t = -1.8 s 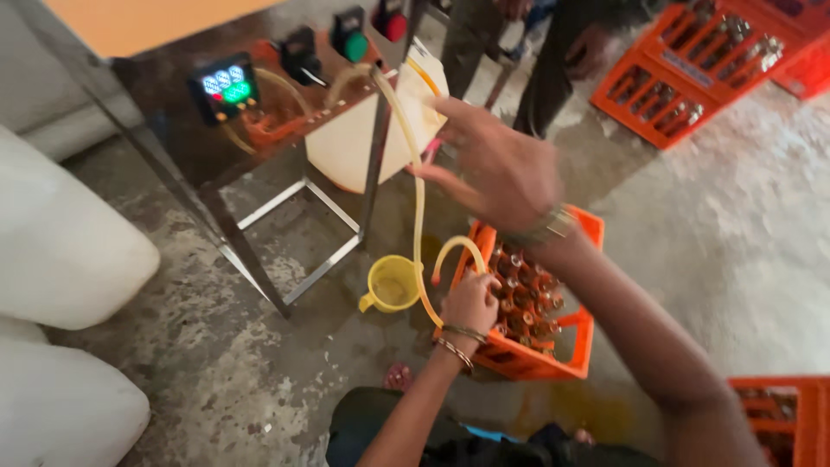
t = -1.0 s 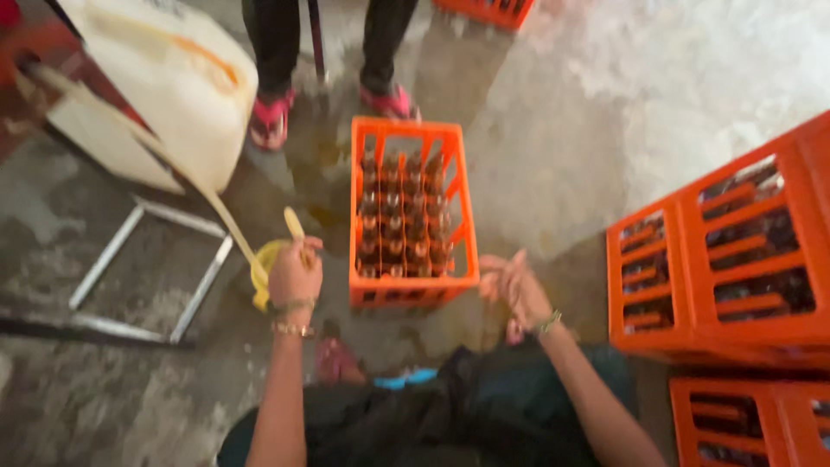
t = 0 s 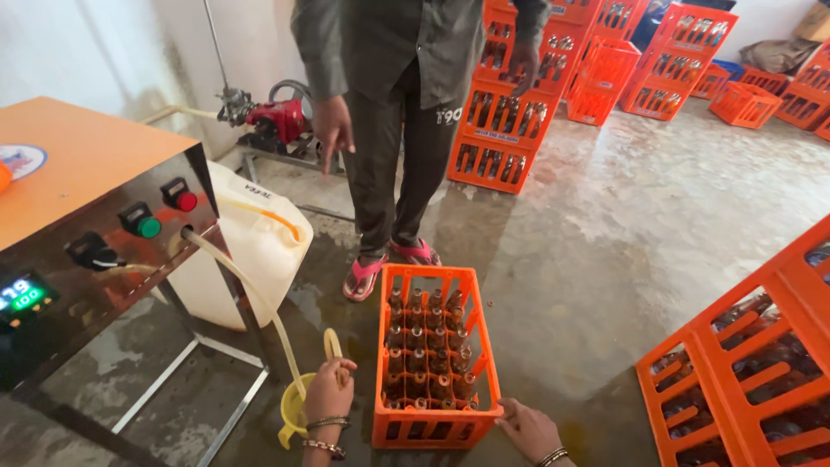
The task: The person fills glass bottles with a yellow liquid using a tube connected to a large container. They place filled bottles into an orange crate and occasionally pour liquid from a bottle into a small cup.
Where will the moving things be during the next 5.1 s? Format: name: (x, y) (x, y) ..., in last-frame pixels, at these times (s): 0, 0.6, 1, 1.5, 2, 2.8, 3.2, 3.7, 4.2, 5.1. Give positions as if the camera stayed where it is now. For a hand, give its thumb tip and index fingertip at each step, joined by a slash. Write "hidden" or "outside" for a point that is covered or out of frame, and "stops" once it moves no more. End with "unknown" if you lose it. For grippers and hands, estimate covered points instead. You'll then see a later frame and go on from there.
translucent yellowish filling tube: (296, 376) (302, 394) (312, 415) (342, 396) (345, 422) (300, 372) (291, 382) (291, 384) (300, 407) (287, 395)
left hand: (350, 376)/(351, 366) (374, 380)/(378, 374) (389, 396)/(390, 387) (394, 436)/(389, 428) (326, 362)/(314, 341) (357, 403)/(352, 391) (361, 407)/(350, 393) (362, 404)/(354, 391) (363, 406)/(353, 402) (360, 407)/(355, 412)
right hand: (498, 421)/(502, 402) (457, 397)/(453, 384) (385, 337)/(388, 327) (386, 351)/(381, 349) (391, 346)/(387, 342) (370, 380)/(369, 375) (363, 393)/(363, 388) (355, 399)/(357, 392) (369, 403)/(367, 397) (346, 375)/(345, 366)

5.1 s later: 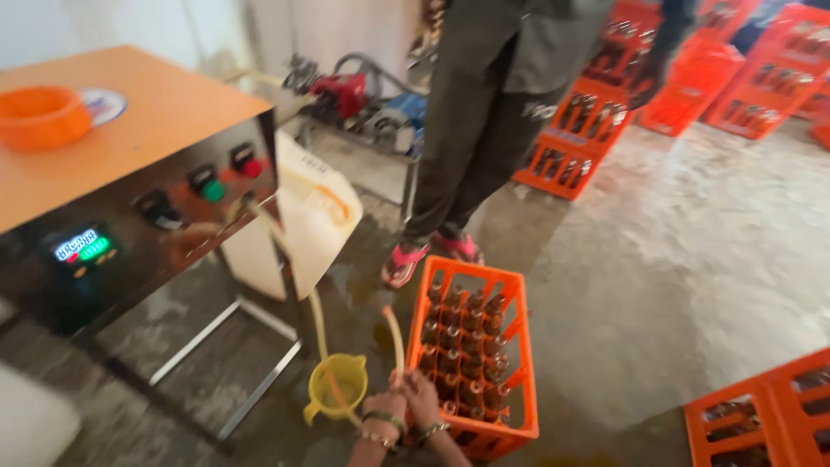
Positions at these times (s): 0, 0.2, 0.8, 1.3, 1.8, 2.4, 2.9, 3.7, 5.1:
translucent yellowish filling tube: (335, 389) (337, 390) (341, 391) (350, 376) (336, 393) (368, 341) (365, 344) (355, 341) (346, 332)
left hand: (403, 413)/(397, 416) (401, 420)/(394, 419) (404, 431)/(396, 416) (392, 410)/(381, 399) (397, 409)/(392, 398) (423, 444)/(416, 441) (426, 440)/(425, 438) (427, 441)/(426, 443) (440, 431)/(438, 436)
right hand: (395, 378)/(394, 369) (395, 386)/(395, 381) (398, 395)/(397, 385) (397, 408)/(397, 399) (396, 414)/(394, 399) (401, 274)/(399, 266) (409, 253)/(404, 246) (408, 248)/(405, 233) (500, 327)/(490, 305)

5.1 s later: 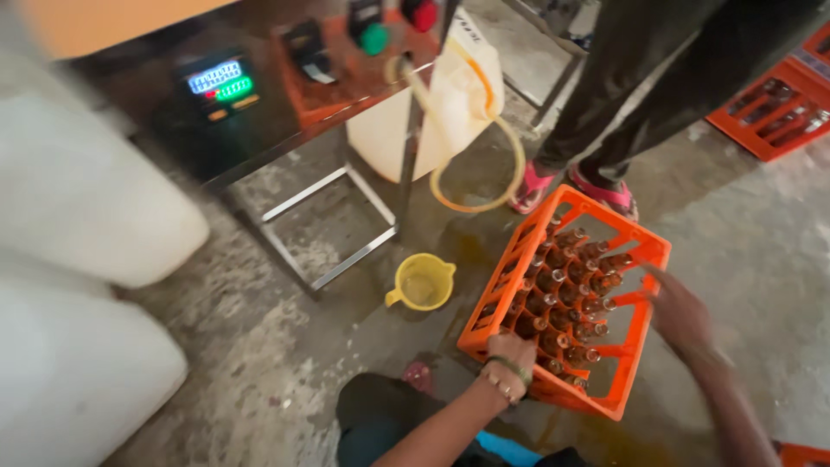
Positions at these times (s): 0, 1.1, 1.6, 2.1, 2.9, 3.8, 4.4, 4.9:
glass bottle with blue and white label: hidden hidden hidden (507, 329) (507, 329) (507, 329) (509, 331) (555, 320)
left hand: (521, 364)/(517, 367) (414, 384)/(412, 372) unknown
right hand: (637, 294)/(634, 266) outside outside outside outside outside outside outside

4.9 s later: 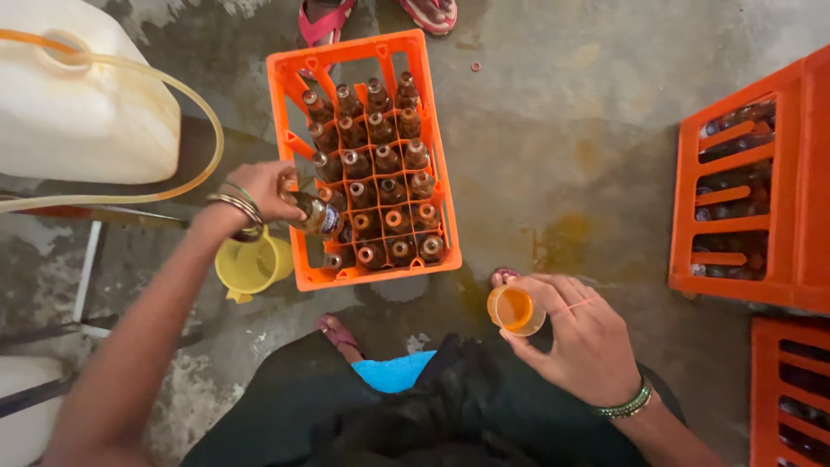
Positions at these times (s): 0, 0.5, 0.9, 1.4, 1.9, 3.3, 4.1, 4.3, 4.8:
small clear plastic measuring cup: (516, 309) (532, 312) (529, 307) (512, 300) (503, 313) (469, 323) (436, 375) (431, 373) (430, 351)
glass bottle with blue and white label: (311, 214) (301, 211) (293, 216) (284, 184) (249, 200) outside outside (248, 462) (242, 361)
left hand: (301, 218)/(289, 182) (270, 205)/(243, 180) (271, 216)/(240, 191) (262, 167)/(230, 139) (230, 187)/(184, 143) outside (298, 387)/(268, 354) (325, 348)/(312, 308) (308, 273)/(326, 255)
right hand: (508, 329)/(520, 280) (512, 328)/(523, 277) (512, 326)/(523, 277) (503, 319)/(513, 270) (493, 314)/(507, 269) (465, 308)/(473, 269) (432, 356)/(435, 294) (426, 354)/(428, 300) (423, 339)/(429, 282)

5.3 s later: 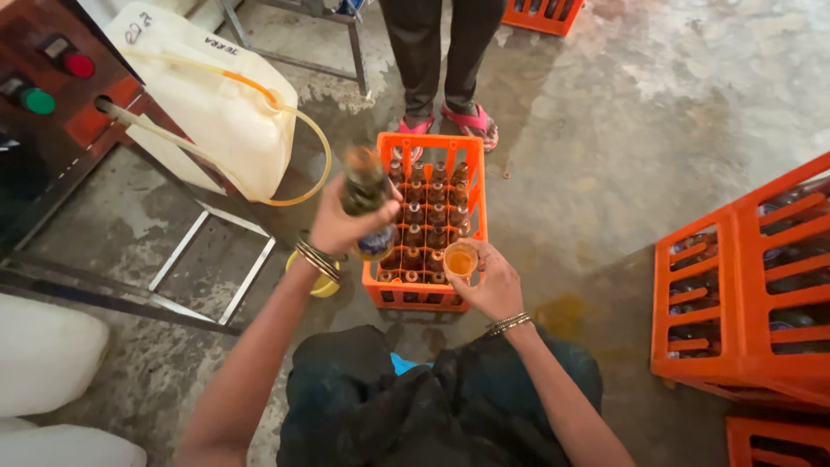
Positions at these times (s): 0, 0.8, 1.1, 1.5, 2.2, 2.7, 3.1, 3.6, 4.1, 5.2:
small clear plastic measuring cup: (460, 261) (471, 262) (468, 268) (458, 274) (453, 276) stops
glass bottle with blue and white label: (370, 208) (299, 47) (374, 129) (388, 239) (373, 228) (375, 218) (377, 231) (371, 219) (374, 210) (408, 240)
left hand: (398, 209)/(393, 184) (331, 15)/outside (402, 149)/(388, 103) (402, 250)/(419, 227) (399, 229)/(403, 226) (405, 227)/(407, 224) (399, 247)/(413, 231) (400, 230)/(406, 230) (405, 223)/(403, 223) (415, 242)/(419, 221)
right hand: (451, 274)/(463, 242) (460, 277)/(476, 248) (458, 283)/(474, 250) (450, 291)/(468, 253) (443, 292)/(458, 257) stops

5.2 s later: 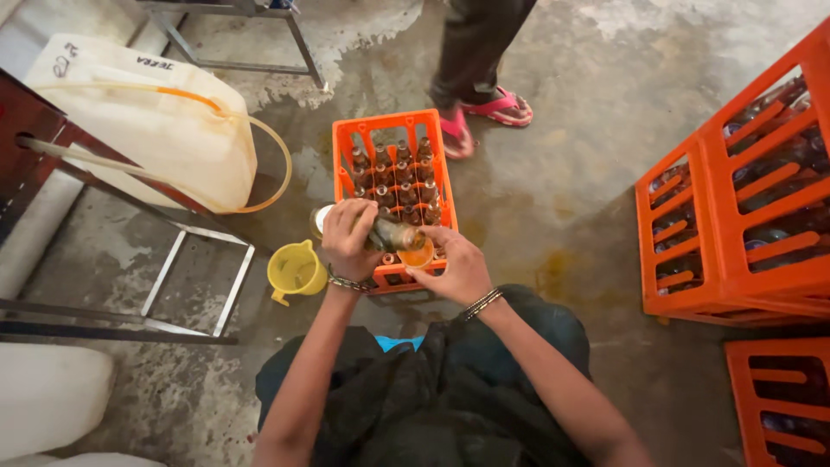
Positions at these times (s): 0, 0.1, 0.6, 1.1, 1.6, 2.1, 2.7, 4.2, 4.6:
glass bottle with blue and white label: (367, 230) (362, 237) (346, 215) (334, 202) (322, 195) (318, 188) (313, 181) (313, 162) (359, 192)
left hand: (376, 230)/(372, 208) (375, 226)/(366, 210) (365, 207)/(366, 203) (357, 186)/(363, 195) (354, 181)/(356, 193) (354, 177)/(357, 193) (352, 178)/(352, 191) (361, 168)/(365, 181) (378, 193)/(382, 176)

